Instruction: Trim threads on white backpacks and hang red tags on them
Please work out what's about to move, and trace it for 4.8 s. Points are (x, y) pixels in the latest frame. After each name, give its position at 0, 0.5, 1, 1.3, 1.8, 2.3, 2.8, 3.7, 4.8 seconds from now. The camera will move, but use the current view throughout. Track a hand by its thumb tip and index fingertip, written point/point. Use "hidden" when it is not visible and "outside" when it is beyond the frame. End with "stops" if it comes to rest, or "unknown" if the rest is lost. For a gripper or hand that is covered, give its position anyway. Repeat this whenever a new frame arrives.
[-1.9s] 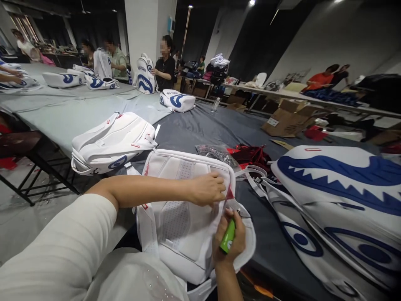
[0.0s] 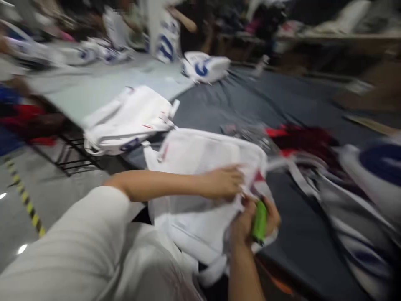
white backpack: (204, 196) (196, 174) (196, 173) (194, 171) (193, 170) (196, 167) stops
green thread-trimming tool: (259, 221) (275, 228) (259, 219) (264, 216) (264, 215) (266, 211) (247, 191) (263, 208) (260, 205)
left hand: (236, 201)/(238, 199) (228, 198)/(227, 194) (228, 201)/(221, 196) (225, 201)/(220, 197) (225, 201)/(222, 197) (225, 204)/(220, 196) (225, 204)/(222, 195) stops
right hand: (248, 205)/(259, 202) (257, 208)/(251, 207) (243, 201)/(240, 206) (243, 199)/(240, 206) (243, 198)/(239, 204) (243, 196)/(238, 204) (229, 187)/(232, 193) (242, 195)/(238, 202) (240, 194)/(235, 202)

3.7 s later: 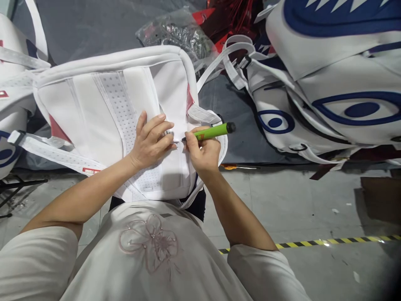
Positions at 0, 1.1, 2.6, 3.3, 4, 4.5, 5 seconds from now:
white backpack: (122, 125) (123, 124) (136, 133) (153, 146) (144, 187) (140, 163) (148, 165)
left hand: (178, 149)/(171, 139) (177, 146)/(169, 138) (179, 143)/(175, 137) (172, 134)/(175, 127) (168, 176)/(162, 165) (146, 134)/(149, 88) (148, 138)/(152, 101)

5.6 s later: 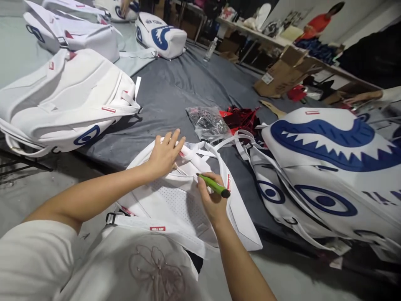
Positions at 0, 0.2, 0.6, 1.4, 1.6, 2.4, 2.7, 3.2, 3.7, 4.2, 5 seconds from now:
white backpack: (182, 196) (179, 194) (174, 191) (178, 191) (177, 192) (174, 192) (174, 192) (175, 192) (176, 193) (177, 196) (180, 195)
green thread-trimming tool: (213, 185) (200, 180) (190, 172) (192, 176) (191, 176) (185, 174) (187, 175) (186, 176) (184, 175) (177, 172) (179, 172)
left hand: (176, 163)/(184, 138) (175, 162)/(184, 138) (175, 161)/(183, 138) (184, 165)/(194, 138) (178, 162)/(191, 139) (173, 159)/(187, 140) unknown
right hand: (198, 180)/(202, 174) (190, 176)/(189, 167) (185, 175)/(182, 173) (186, 176)/(183, 173) (184, 176)/(182, 173) (181, 176)/(177, 172) (181, 176)/(177, 172) (180, 175)/(177, 173) (179, 174)/(177, 172) (172, 172)/(170, 168) (173, 171)/(171, 166)

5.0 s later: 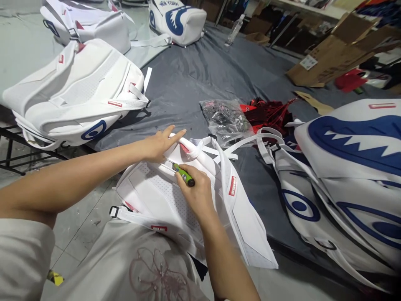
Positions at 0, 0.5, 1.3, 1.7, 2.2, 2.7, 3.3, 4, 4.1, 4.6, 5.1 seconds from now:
white backpack: (185, 199) (184, 198) (180, 196) (179, 196) (179, 196) (177, 196) (177, 196) (181, 195) (179, 195) (178, 192) (185, 184)
green thread-trimming tool: (184, 175) (177, 169) (180, 170) (177, 170) (176, 168) (177, 167) (179, 170) (176, 169) (177, 169) (246, 150) (237, 142)
left hand: (162, 158)/(185, 131) (160, 156)/(185, 129) (159, 156)/(178, 126) stops
right hand: (177, 173)/(176, 167) (172, 168)/(171, 163) (173, 170)/(174, 165) (171, 170)/(167, 164) (171, 170)/(166, 164) (171, 170)/(169, 163) (171, 169)/(168, 163) (170, 168)/(168, 162) (173, 170)/(170, 166) (248, 150)/(244, 148) (235, 141)/(241, 144)

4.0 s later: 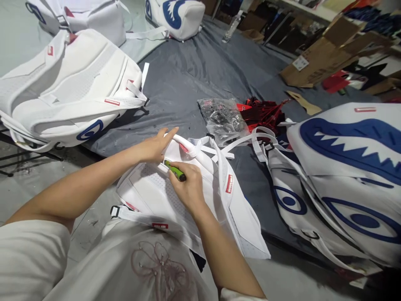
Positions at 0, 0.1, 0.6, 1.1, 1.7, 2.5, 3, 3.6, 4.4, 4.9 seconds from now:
white backpack: (182, 196) (179, 196) (179, 193) (185, 185) (183, 189) (190, 212) (180, 206) (177, 198) (167, 187) (186, 204)
green thread-trimming tool: (176, 171) (178, 171) (241, 149) (232, 141) (224, 143) (231, 189) (200, 168) (180, 167) (163, 164) (246, 203)
small red tag in clear packet: hidden hidden hidden hidden hidden (202, 182) (186, 162) hidden hidden hidden
left hand: (160, 157)/(176, 129) (160, 157)/(175, 129) (161, 155)/(174, 130) (164, 159)/(174, 128) (164, 156)/(172, 129) (191, 181)/(194, 182) (158, 172)/(162, 167) (155, 169)/(145, 151) (153, 169)/(146, 151) (155, 161)/(151, 144)
right hand: (171, 170)/(168, 164) (174, 172)/(171, 169) (244, 150)/(239, 148) (231, 140)/(236, 143) (222, 142)/(226, 144) (215, 187)/(207, 185) (199, 172)/(186, 164) (184, 168)/(180, 169) (177, 162)/(172, 165) (238, 204)/(236, 191)

